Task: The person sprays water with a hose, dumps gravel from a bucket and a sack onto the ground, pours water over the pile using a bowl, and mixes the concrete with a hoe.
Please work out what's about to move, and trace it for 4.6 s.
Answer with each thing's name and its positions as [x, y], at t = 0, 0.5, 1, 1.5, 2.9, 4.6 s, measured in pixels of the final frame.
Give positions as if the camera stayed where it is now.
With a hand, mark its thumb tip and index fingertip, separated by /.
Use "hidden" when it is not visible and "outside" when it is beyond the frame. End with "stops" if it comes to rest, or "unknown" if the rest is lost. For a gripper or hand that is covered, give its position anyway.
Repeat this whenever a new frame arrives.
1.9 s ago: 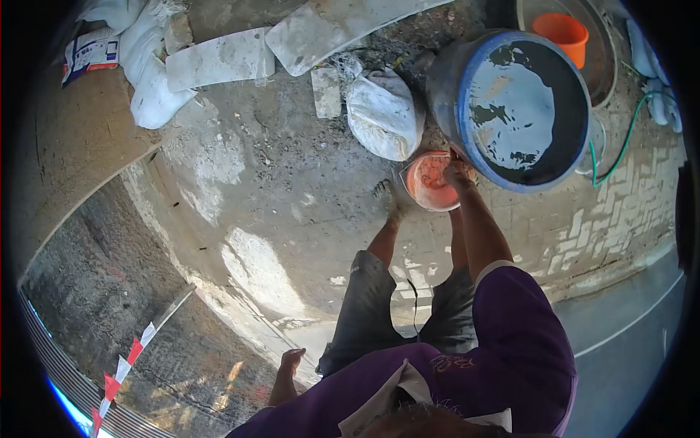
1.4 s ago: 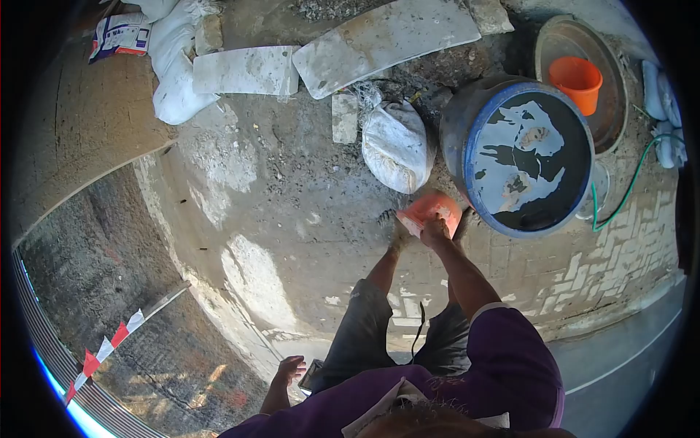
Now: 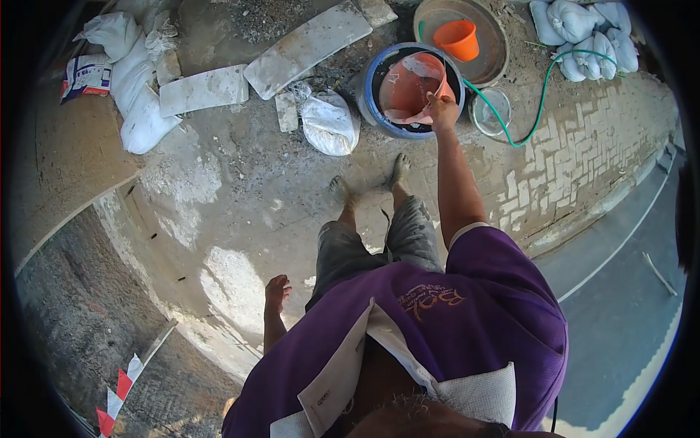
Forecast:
cement-stained orange bucket with wire handle: [416, 89] [398, 107] [279, 116] [264, 85] outside hidden
left hand: [285, 277]/[285, 276] [296, 173]/[289, 156] [263, 148]/[265, 134] [249, 120]/[250, 112] [222, 25]/[230, 29] outside
right hand: [430, 95]/[433, 100] [458, 139]/[455, 136] [319, 103]/[336, 92] [271, 70]/[267, 75] outside unknown

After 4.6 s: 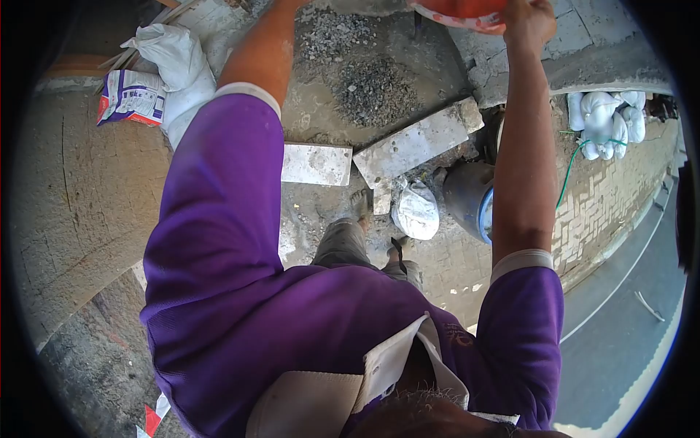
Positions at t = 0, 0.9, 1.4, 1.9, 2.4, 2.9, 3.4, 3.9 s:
cement-stained orange bucket with wire handle: [462, 12] [466, 86] [486, 230] [496, 272] [511, 244] [519, 224] [506, 219] [506, 219]
left hand: outside [260, 210]/[258, 207] [300, 307]/[297, 316] [337, 256]/[321, 258] [331, 297]/[325, 297] [353, 293]/[347, 288] [433, 375]/[425, 344] unknown
right hand: [519, 10]/[525, 17] [477, 68]/[482, 67] [519, 251]/[517, 255] [526, 298]/[522, 298] [531, 294]/[528, 295] [538, 274]/[537, 271] [621, 356]/[627, 355] outside

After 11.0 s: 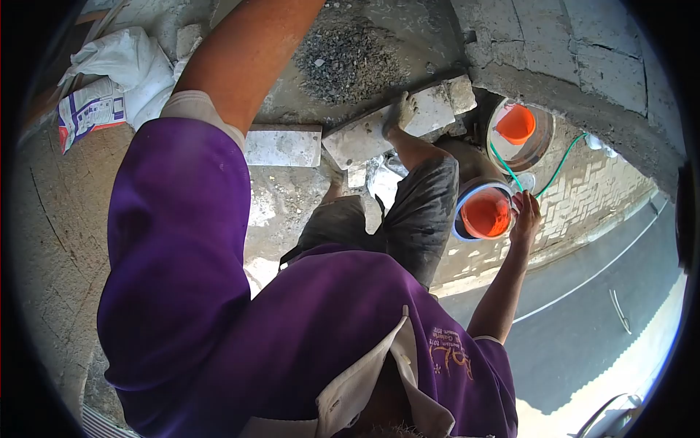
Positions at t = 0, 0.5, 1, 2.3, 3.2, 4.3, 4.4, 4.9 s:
blue-handled hoe: hidden hidden outside [358, 12] outside [302, 49] [317, 53] [322, 39]

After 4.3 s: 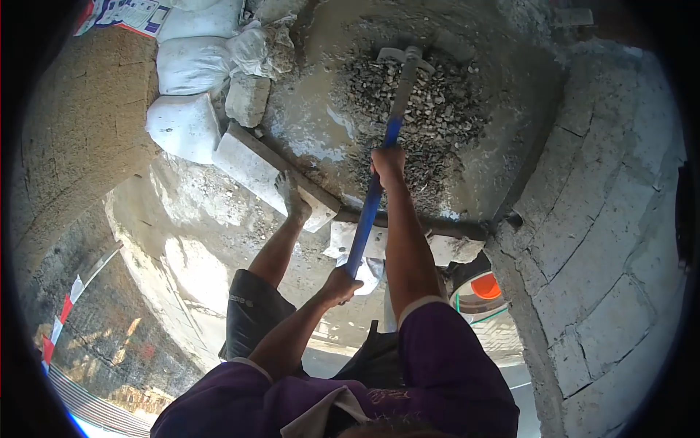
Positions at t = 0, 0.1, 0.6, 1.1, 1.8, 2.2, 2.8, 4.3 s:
blue-handled hoe: [388, 146] [400, 170] [416, 150] [482, 117] [521, 134] [454, 163] [438, 190] [441, 125]
left hand: [358, 283]/[357, 269] [336, 297]/[334, 281] [343, 260]/[343, 255] [405, 194]/[408, 185] [438, 188]/[439, 175] [361, 248]/[363, 236] [322, 270]/[323, 260] [385, 258]/[381, 246]
right hand: [379, 154]/[380, 153] [376, 180]/[380, 179] [400, 154]/[403, 154] [484, 99]/[484, 101] [527, 117]/[527, 120] [443, 159]/[445, 161] [438, 176]/[437, 180] [428, 114]/[432, 115]

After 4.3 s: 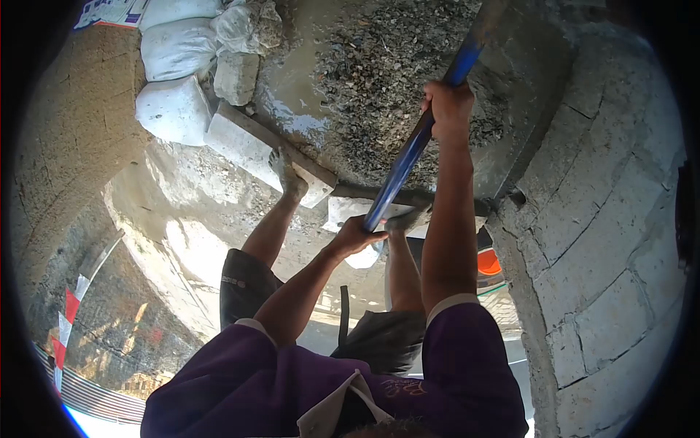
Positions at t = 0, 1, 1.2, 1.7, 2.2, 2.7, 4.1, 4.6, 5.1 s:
blue-handled hoe: [441, 101] [388, 116] [399, 160] [379, 159] [404, 108] [396, 89] [430, 57] [434, 132] [489, 93]
left hand: [382, 240]/[377, 227] [368, 271]/[368, 256] [313, 302]/[309, 286] [299, 275]/[294, 270] [343, 197]/[338, 192] [363, 231]/[356, 226] [397, 158]/[393, 151] [358, 250]/[357, 238] [407, 159]/[408, 145]
right hand: [426, 88]/[431, 90] [377, 124]/[379, 124] [363, 171]/[368, 175] [360, 162]/[362, 165] [392, 100]/[395, 103] [388, 94]/[389, 94] [423, 37]/[425, 40] [415, 142]/[418, 141] [492, 78]/[495, 82]

